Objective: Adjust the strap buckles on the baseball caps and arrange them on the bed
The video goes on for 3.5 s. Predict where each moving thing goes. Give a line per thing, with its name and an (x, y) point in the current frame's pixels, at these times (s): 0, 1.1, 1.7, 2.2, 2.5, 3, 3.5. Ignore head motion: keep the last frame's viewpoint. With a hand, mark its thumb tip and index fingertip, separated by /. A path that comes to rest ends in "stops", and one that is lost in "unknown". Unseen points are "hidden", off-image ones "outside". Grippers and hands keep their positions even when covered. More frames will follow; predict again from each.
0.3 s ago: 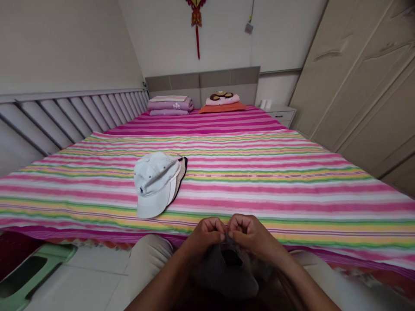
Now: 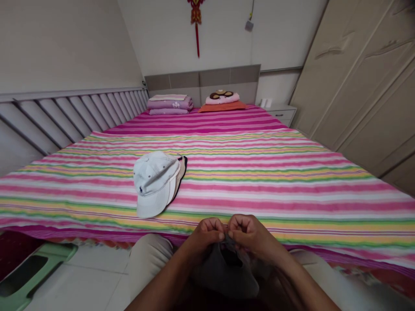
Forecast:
gray baseball cap with Always lettering: (227, 269) (227, 269) (226, 268) (221, 265) (218, 269) (232, 266) (235, 263)
left hand: (226, 236)/(222, 236) (225, 235)/(221, 236) (226, 235)/(222, 236) (224, 229)/(221, 230) (226, 228)/(222, 229) (218, 223)/(221, 228) (223, 225)/(222, 231)
right hand: (229, 235)/(235, 234) (230, 229)/(231, 231) (225, 231)/(231, 235) (228, 231)/(224, 228) (222, 236)/(218, 240) (234, 225)/(237, 237) (236, 217)/(240, 227)

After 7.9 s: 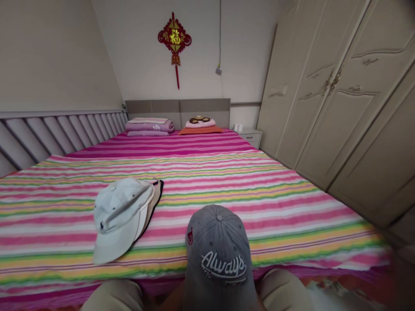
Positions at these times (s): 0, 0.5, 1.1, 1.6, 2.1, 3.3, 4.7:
gray baseball cap with Always lettering: hidden hidden (257, 200) (273, 195) hidden (273, 198) (274, 197)

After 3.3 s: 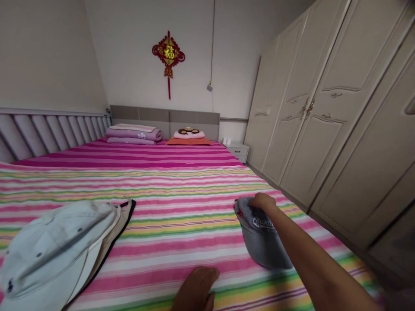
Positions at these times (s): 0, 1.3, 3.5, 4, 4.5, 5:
gray baseball cap with Always lettering: (261, 230) (261, 230) (253, 250) stops
pale blue baseball cap with polo logo: (53, 253) (53, 253) (116, 251) (170, 304) outside outside
left hand: (204, 293)/(219, 273) (207, 294)/(219, 273) outside outside (118, 308)/(131, 298) outside

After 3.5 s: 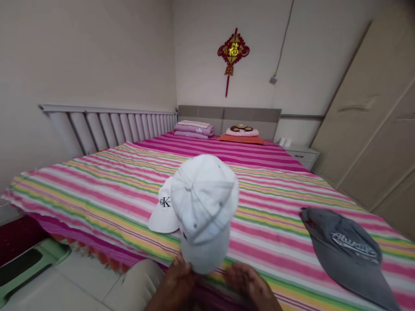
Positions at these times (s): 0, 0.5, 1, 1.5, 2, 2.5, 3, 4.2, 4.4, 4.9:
pale blue baseball cap with polo logo: (204, 209) (247, 262) (253, 292) outside outside outside outside outside outside outside
left hand: (191, 263)/(191, 242) (211, 268)/(231, 277) (218, 242)/(222, 241) (234, 263)/(239, 261) (243, 261)/(243, 263) (244, 266)/(243, 271) (240, 271)/(241, 276) (253, 285)/(252, 292) (253, 283)/(253, 289) (249, 275)/(249, 269)

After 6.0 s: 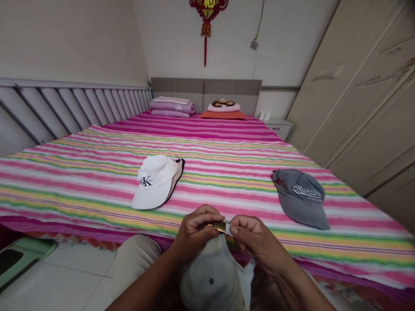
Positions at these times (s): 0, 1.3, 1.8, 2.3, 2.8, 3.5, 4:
left hand: (219, 231)/(224, 219) (219, 231)/(218, 211) (218, 229)/(213, 206) (217, 229)/(214, 214) (213, 226)/(208, 217) (208, 211)/(215, 214) (216, 229)/(212, 234)
right hand: (229, 225)/(234, 236) (229, 224)/(232, 232) (228, 225)/(233, 228) (225, 224)/(225, 239) (224, 227)/(227, 238) stops

